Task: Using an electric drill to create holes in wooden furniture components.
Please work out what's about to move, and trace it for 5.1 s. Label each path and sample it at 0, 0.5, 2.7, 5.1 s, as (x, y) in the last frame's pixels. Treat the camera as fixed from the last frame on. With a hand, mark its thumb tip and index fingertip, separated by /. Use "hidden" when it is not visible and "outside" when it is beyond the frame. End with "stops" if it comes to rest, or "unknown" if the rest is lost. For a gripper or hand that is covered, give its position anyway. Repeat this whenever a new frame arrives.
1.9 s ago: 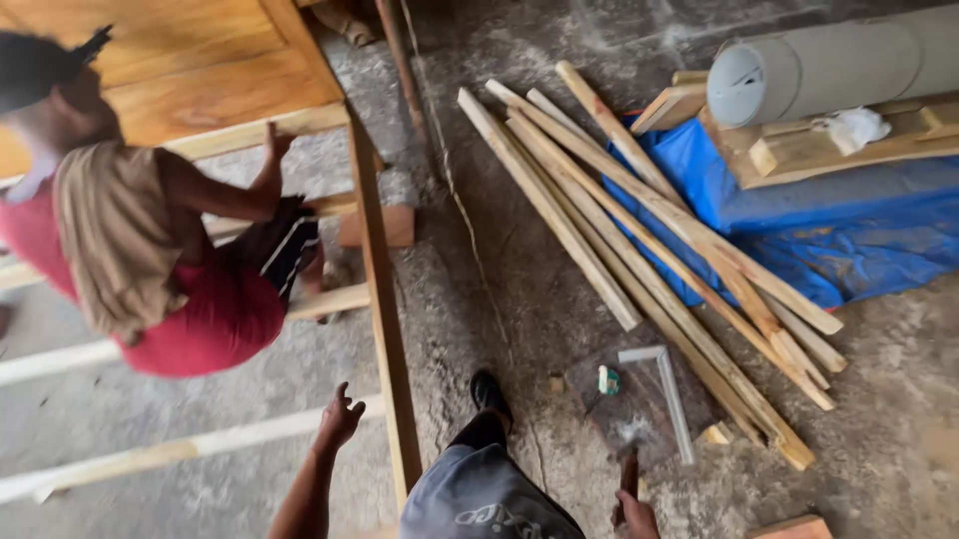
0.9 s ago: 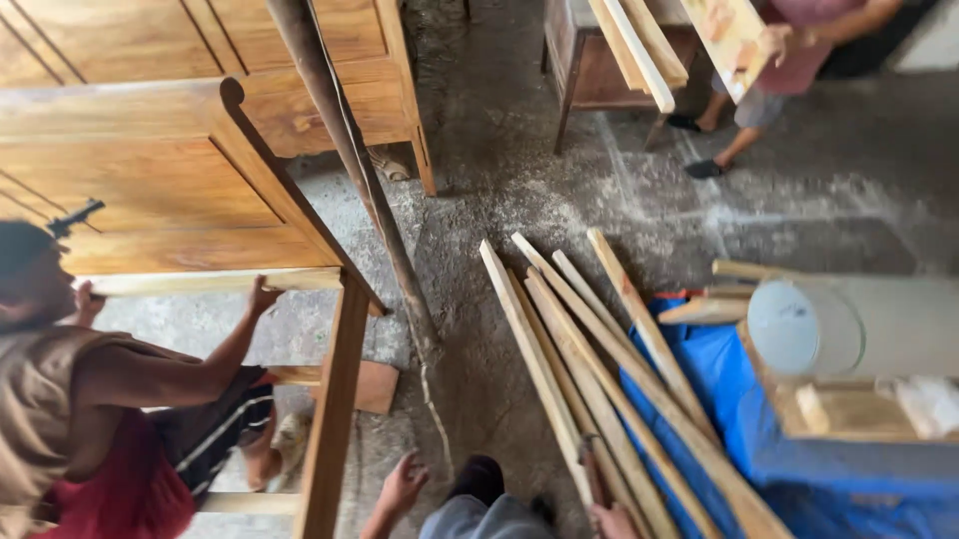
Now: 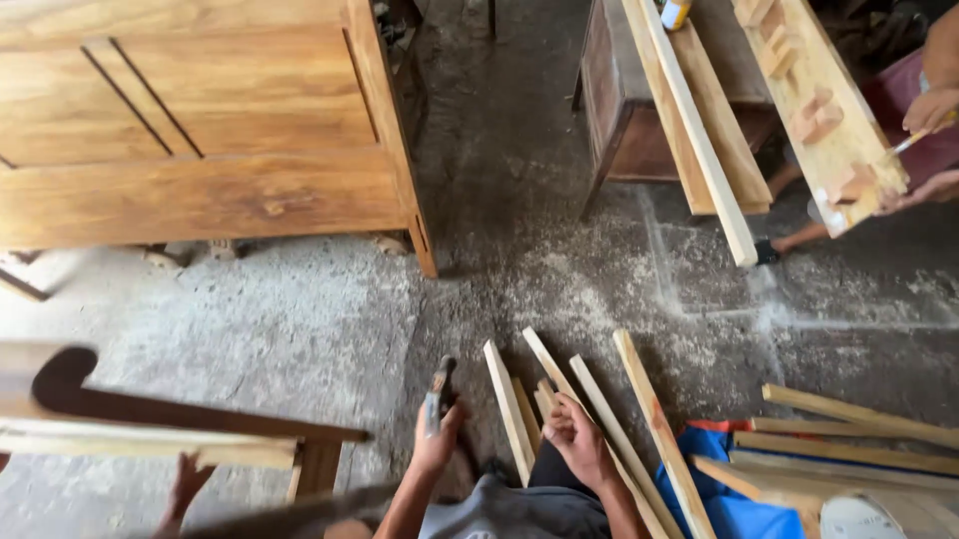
claw hammer with wooden handle: (439, 407) (409, 290) (470, 303) (477, 274)
left hand: (461, 406)/(461, 399) (423, 284)/(422, 287) (473, 290)/(474, 305) (478, 268)/(486, 276)
right hand: (546, 426)/(557, 395) (539, 240)/(539, 231) (386, 151)/(385, 152) (256, 310)/(259, 301)

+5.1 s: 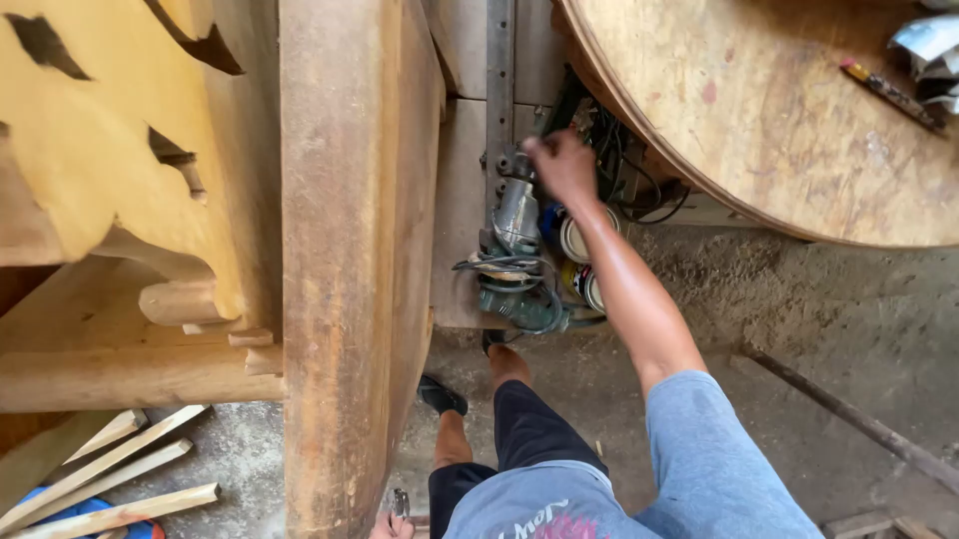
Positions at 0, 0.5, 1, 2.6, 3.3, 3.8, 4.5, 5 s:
claw hammer with wooden handle: (400, 512) hidden hidden outside outside outside outside outside
green corded electric drill: (577, 117) (710, 125) (701, 176) hidden outside outside outside outside
right hand: (536, 144)/(562, 142) (706, 64)/(719, 82) (679, 136)/(716, 112) unknown

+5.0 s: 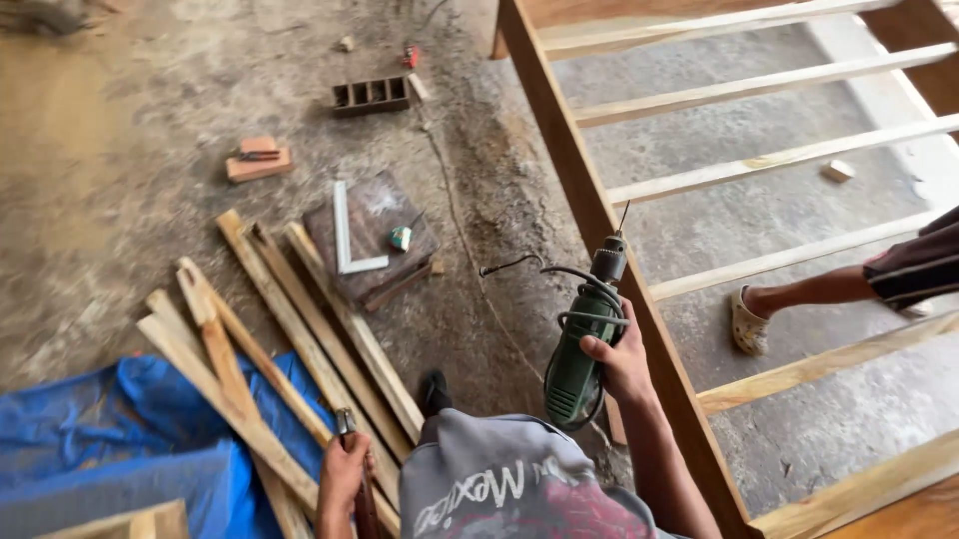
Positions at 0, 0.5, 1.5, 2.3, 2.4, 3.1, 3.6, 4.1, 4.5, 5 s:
claw hammer with wooden handle: (357, 476) (294, 190) (289, 162) hidden hidden hidden outside stops
green corded electric drill: (584, 341) (568, 243) (544, 88) outside outside outside outside outside outside outside
left hand: (365, 432)/(365, 440) (356, 256)/(349, 262) (315, 241)/(314, 237) outside outside outside outside outside outside outside
right hand: (587, 340)/(596, 293) (566, 229)/(593, 206) (541, 73)/(567, 69) outside outside outside outside outside outside outside

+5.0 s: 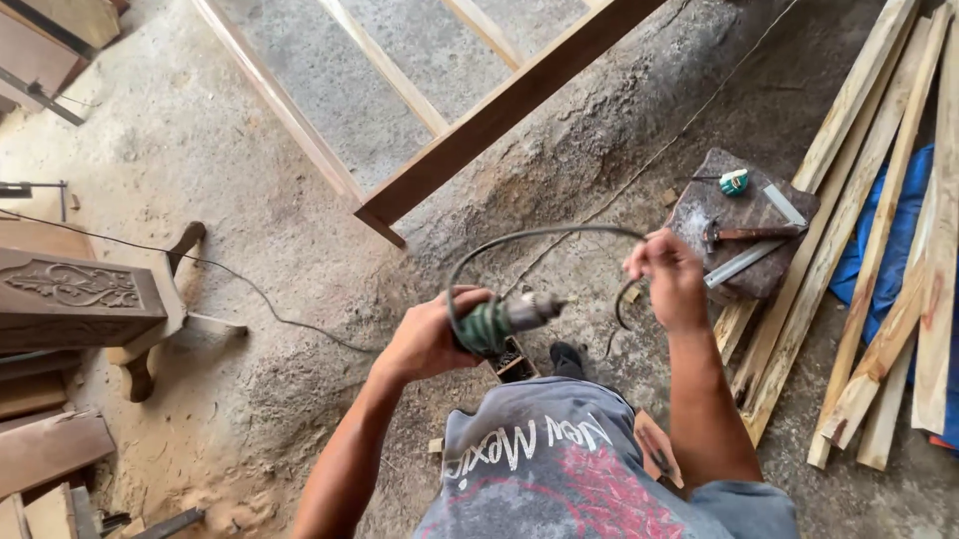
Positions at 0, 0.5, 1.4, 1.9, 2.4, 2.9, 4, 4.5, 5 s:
green corded electric drill: (482, 325) (432, 316) (447, 318) (357, 371) (462, 330) (479, 301) (458, 273) stops
red extension socket box: (493, 323) (493, 323) (493, 323) (493, 323) (493, 323) (493, 323) (388, 226) (350, 213) (350, 213)
left hand: (481, 359)/(488, 289) (442, 319)/(425, 279) (452, 350)/(442, 301) (308, 368)/(338, 337) (428, 322)/(452, 312) (458, 302)/(466, 302) (442, 270)/(445, 271) stops
right hand: (663, 242)/(644, 263) (711, 290)/(707, 284) (618, 211)/(611, 200) (820, 308)/(822, 295) (657, 297)/(663, 287) (515, 183)/(518, 182) (394, 221)/(397, 220) (403, 159)/(404, 161) (378, 135)/(379, 136)

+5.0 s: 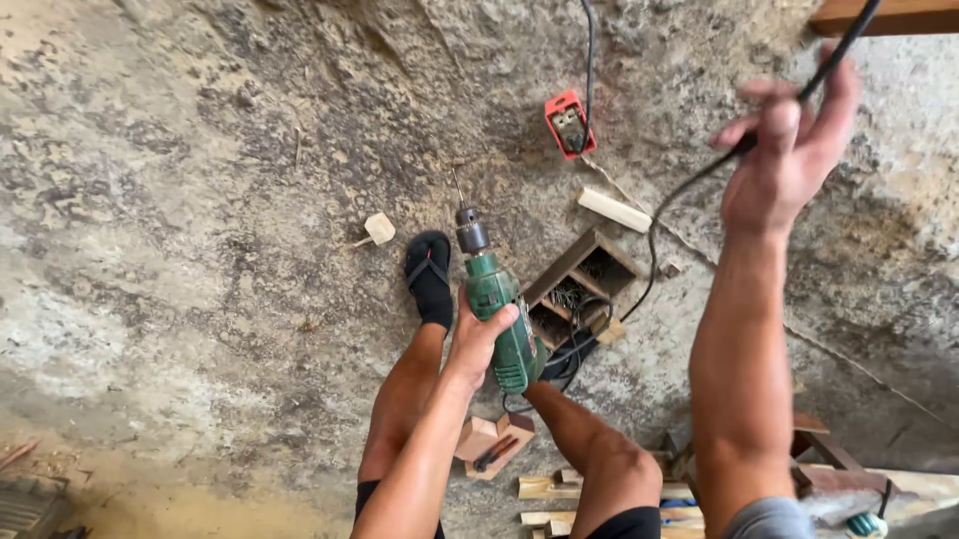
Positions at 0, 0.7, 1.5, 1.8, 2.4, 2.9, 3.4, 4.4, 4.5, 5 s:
green corded electric drill: (502, 319) (502, 317) (502, 325) (502, 328) (498, 323) (510, 333) (524, 377) outside outside outside
red extension socket box: (569, 124) (569, 124) (550, 138) (559, 140) (502, 152) stops
left hand: (512, 308)/(488, 278) (511, 306)/(488, 278) (515, 313)/(489, 283) (516, 316)/(488, 285) (507, 311)/(490, 282) (510, 324)/(503, 293) (532, 366)/(529, 328) outside/(721, 524) outside (477, 300)/(482, 220)
right hand: (796, 55)/(785, 51) (569, 155)/(581, 153) (592, 152)/(589, 146) (591, 156)/(591, 149) (532, 313)/(535, 261) (531, 399)/(554, 334) (495, 454)/(576, 387) outside outside outside

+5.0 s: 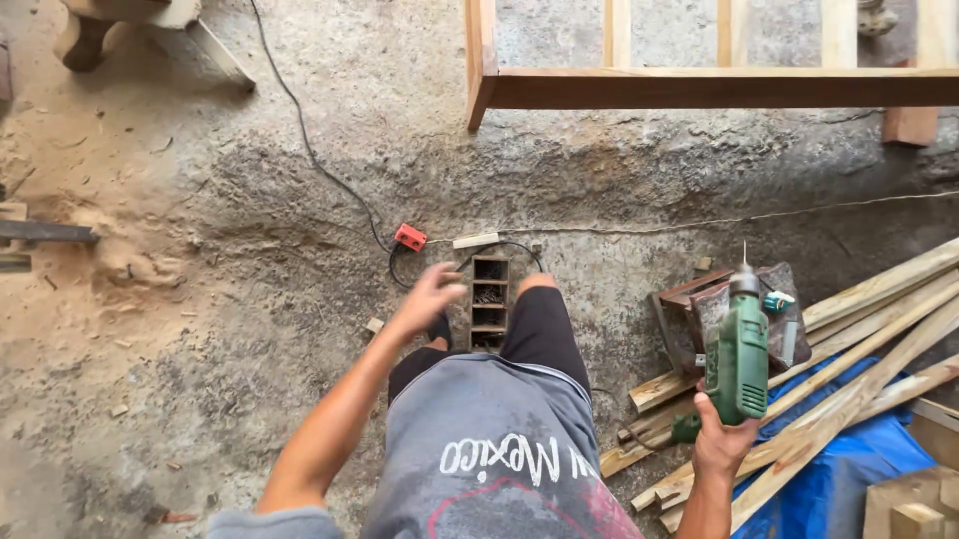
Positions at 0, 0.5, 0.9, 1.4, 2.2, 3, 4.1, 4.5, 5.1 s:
green corded electric drill: (739, 356) (692, 338) (700, 302) (675, 274) (643, 214) (589, 166) (586, 133) (582, 126) (584, 114)
left hand: (462, 289)/(454, 265) (354, 270)/(342, 255) (350, 319)/(334, 311) (433, 234)/(421, 221) (432, 199)/(422, 187) (582, 130)/(580, 143) (608, 101)/(590, 100) (603, 92)/(583, 95) (592, 92)/(576, 99)
right hand: (698, 394)/(733, 374) (667, 362)/(699, 351) (674, 331)/(707, 316) (651, 305)/(675, 289) (624, 244)/(642, 231) (589, 198)/(616, 168) (575, 177)/(595, 148) (573, 168)/(589, 143) (585, 140)/(606, 114)

